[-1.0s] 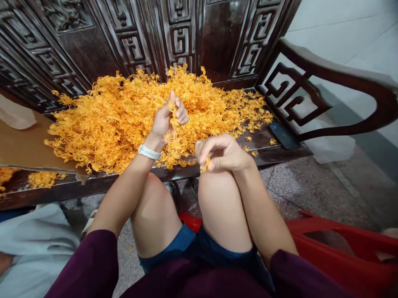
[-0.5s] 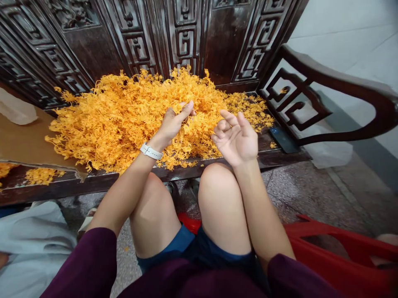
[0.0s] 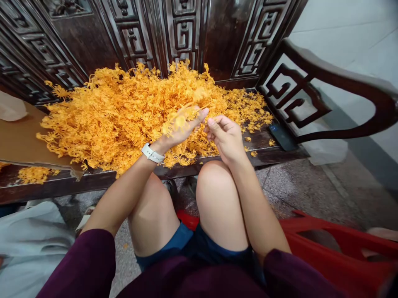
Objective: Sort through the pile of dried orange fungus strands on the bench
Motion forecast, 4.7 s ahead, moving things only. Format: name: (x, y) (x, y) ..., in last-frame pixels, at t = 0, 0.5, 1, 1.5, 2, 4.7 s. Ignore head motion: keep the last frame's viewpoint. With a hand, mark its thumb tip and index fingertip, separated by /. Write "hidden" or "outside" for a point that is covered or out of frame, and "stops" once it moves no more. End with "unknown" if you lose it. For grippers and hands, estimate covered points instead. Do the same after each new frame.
tangled sprig of orange fungus strands: (179, 122) (193, 135) (173, 123) (181, 122) (188, 127) (195, 114)
left hand: (212, 108)/(202, 123) (210, 113)/(195, 134) (165, 77)/(184, 100) (191, 94)/(197, 107) unknown
right hand: (208, 119)/(210, 127) (216, 120)/(213, 131) (205, 181)/(200, 180) (235, 106)/(216, 116) (204, 124)/(206, 129) (214, 122)/(220, 126)

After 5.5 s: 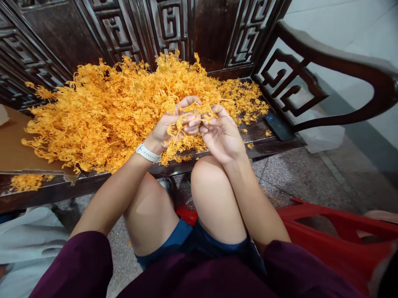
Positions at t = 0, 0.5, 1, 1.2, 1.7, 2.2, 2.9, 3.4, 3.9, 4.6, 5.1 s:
tangled sprig of orange fungus strands: (188, 118) (179, 109) (178, 112) (188, 108) (204, 124) (215, 113) (202, 116) (199, 129) (197, 127) (202, 144) (196, 149)
left hand: (199, 114)/(200, 104) (179, 97)/(187, 82) (192, 111)/(191, 104) (199, 122)/(197, 112) (201, 131)/(204, 123) (189, 127)/(192, 131) (209, 118)/(204, 115) (210, 132)/(205, 116) (212, 112)/(200, 130) (218, 111)/(207, 125) (218, 107)/(205, 130)
right hand: (207, 114)/(214, 112) (200, 139)/(198, 135) (240, 107)/(233, 106) (209, 114)/(211, 114) (201, 119)/(210, 117) (208, 113)/(214, 110) (194, 121)/(201, 116) (212, 106)/(209, 119) (206, 113)/(206, 122) (219, 109)/(211, 124) (216, 112)/(209, 128)

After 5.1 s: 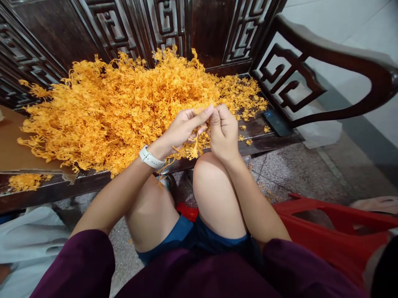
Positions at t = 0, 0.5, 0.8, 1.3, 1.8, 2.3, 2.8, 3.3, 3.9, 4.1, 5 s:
tangled sprig of orange fungus strands: (195, 145) (197, 147) (198, 145) (192, 136) (185, 132) (181, 140) (173, 138) (182, 138) (181, 146) (177, 146) (184, 134)
left hand: (217, 103)/(204, 126) (211, 94)/(204, 121) (202, 93)/(203, 117) (203, 88)/(195, 107) (196, 90)/(188, 101) (190, 94)/(185, 102) (190, 89)/(183, 105) (211, 113)/(202, 126) (212, 123)/(205, 135) (192, 96)/(185, 119) (200, 101)/(195, 107)
right hand: (214, 107)/(208, 124) (221, 104)/(212, 121) (229, 105)/(211, 118) (214, 102)/(202, 111) (191, 116)/(193, 119) (204, 125)/(206, 128) (236, 98)/(235, 102) (216, 103)/(214, 101) (212, 115)/(217, 119) (230, 114)/(240, 122) (209, 133)/(206, 128)

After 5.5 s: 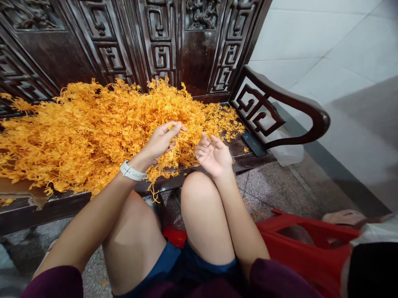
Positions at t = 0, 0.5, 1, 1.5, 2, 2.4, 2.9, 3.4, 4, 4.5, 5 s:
tangled sprig of orange fungus strands: (171, 155) (181, 160) (185, 156) (187, 156) (187, 160) (176, 168) (177, 189) (185, 175) (187, 141) hidden hidden
small orange fungus tuft: hidden hidden hidden (188, 144) (201, 121) (213, 100) hidden hidden hidden hidden hidden
left hand: (182, 124)/(184, 131) (195, 135)/(187, 135) (193, 133)/(185, 135) (197, 141)/(186, 140) unknown
right hand: (211, 133)/(205, 133) (187, 139)/(186, 142) (189, 139)/(189, 139) (194, 139)/(194, 145) (177, 149)/(178, 151) (169, 165)/(171, 165) (169, 181)/(167, 179) (205, 130)/(208, 127) (184, 143)/(189, 132) (186, 138)/(192, 131) (190, 136)/(197, 135)

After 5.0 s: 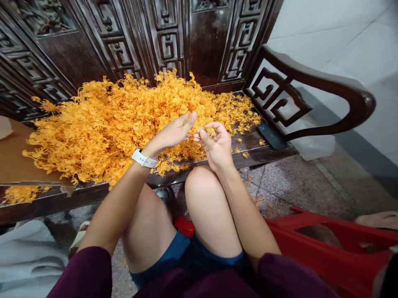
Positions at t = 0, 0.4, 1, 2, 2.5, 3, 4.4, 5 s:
right hand: (199, 129)/(206, 128) (199, 130)/(203, 127) (201, 133)/(203, 131) (216, 129)/(216, 131) (202, 128)/(205, 130) (204, 129)/(206, 130) (216, 126)/(215, 130) (204, 125)/(208, 132)

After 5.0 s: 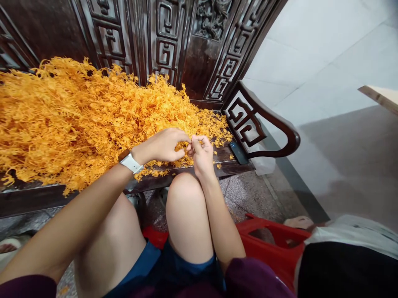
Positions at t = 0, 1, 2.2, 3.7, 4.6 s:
short orange fungus sprig: (188, 145) hidden (186, 139) (176, 135) (174, 134)
left hand: (182, 149)/(186, 149) (183, 109)/(174, 127) (183, 143)/(180, 144) (182, 115)/(171, 127) (179, 115)/(173, 125)
right hand: (192, 134)/(194, 140) (189, 140)/(196, 139) (187, 133)/(190, 133) (180, 141)/(179, 138) (188, 159)/(190, 158)

